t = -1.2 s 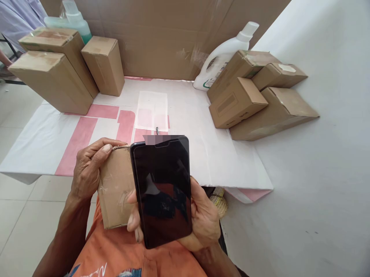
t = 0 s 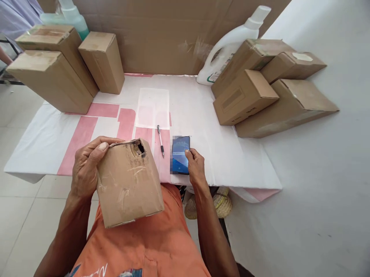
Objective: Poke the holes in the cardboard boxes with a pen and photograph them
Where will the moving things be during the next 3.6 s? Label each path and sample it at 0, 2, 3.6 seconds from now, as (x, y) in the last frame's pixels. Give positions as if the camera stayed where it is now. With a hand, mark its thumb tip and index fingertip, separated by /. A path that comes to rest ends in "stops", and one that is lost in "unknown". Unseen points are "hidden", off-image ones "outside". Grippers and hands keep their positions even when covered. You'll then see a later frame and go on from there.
taped cardboard box with corner hole: (128, 183) (193, 125) (270, 138)
left hand: (108, 144)/(119, 143) (169, 135)/(154, 89) (93, 96)/(80, 86)
right hand: (186, 149)/(185, 156) (206, 141)/(204, 116) (192, 131)/(191, 130)

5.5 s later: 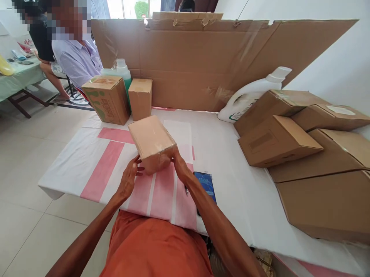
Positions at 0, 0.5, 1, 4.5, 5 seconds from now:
cardboard box with ink-marked corner hole: (152, 143) (143, 171) (139, 180) (148, 180) (155, 185)
left hand: (134, 161)/(141, 156) (123, 180)/(130, 178) (125, 195)/(132, 190) (130, 177)/(123, 160) (139, 187)/(135, 158)

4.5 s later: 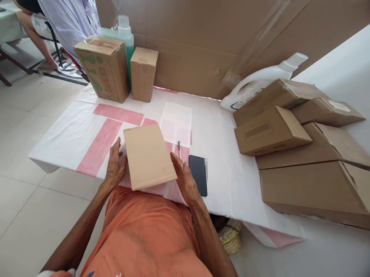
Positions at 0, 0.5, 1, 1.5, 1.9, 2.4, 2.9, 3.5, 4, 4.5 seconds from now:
cardboard box with ink-marked corner hole: (149, 156) (156, 158) (155, 148) (149, 161) (150, 164) (150, 164) (152, 163) (156, 167) (152, 166) (152, 167)
left hand: (128, 154)/(121, 138) (138, 163)/(135, 135) (131, 155)/(136, 137) (129, 146)/(129, 150) (120, 137)/(136, 136) (116, 140)/(131, 132) (120, 133)/(136, 130) (142, 151)/(142, 131) (140, 151)/(141, 131) (136, 151)/(134, 129)
right hand: (184, 160)/(168, 152) (195, 162)/(171, 149) (183, 152)/(177, 162) (178, 148)/(174, 158) (183, 150)/(174, 148) (183, 157)/(172, 141) (186, 160)/(178, 143) (218, 161)/(200, 148) (190, 176)/(198, 186) unknown

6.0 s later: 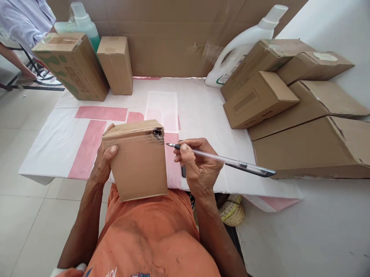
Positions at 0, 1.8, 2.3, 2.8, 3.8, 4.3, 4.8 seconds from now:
black and clear pen: (220, 158) (168, 151) stops
cardboard box with ink-marked corner hole: (138, 160) (131, 153) (236, 185) (289, 171) (297, 137) stops
left hand: (112, 146)/(114, 127) (125, 163)/(123, 143) (205, 136)/(190, 146) (238, 134)/(244, 141) (206, 117)/(203, 119) (72, 84)/(62, 84) (113, 77)/(112, 79)

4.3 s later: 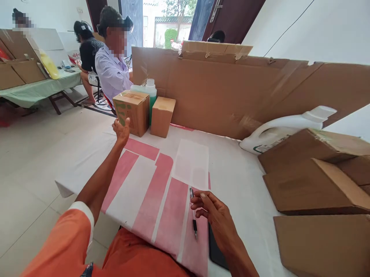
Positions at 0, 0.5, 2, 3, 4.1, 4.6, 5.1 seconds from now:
small plain cardboard box: (162, 116) (162, 116) (173, 187) (174, 182) (179, 187) (173, 185) (178, 192)
left hand: (128, 119)/(120, 117) (158, 121)/(155, 121) (146, 195)/(147, 188) (165, 211)/(161, 185) (163, 206)/(154, 183) (158, 202)/(153, 184) (163, 216)/(155, 190)
right hand: (199, 192)/(194, 198) (173, 121)/(172, 124) (191, 210)/(186, 197) (204, 216)/(190, 202) (202, 214)/(190, 201) (198, 217)/(184, 205) unknown

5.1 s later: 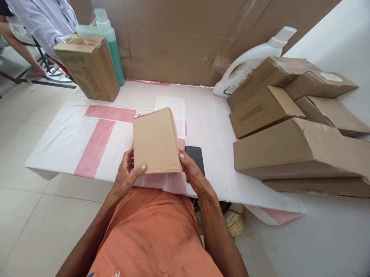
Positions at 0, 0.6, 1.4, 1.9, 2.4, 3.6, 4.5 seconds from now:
small plain cardboard box: (157, 142) (161, 146) (158, 146) (158, 147) (160, 147) (157, 159) (167, 166)
left hand: (146, 164)/(137, 148) (149, 167)/(142, 149) (145, 165)/(139, 150) (143, 162)/(141, 152) (140, 161)/(144, 153) (134, 182)/(118, 134) (152, 151)/(146, 129)

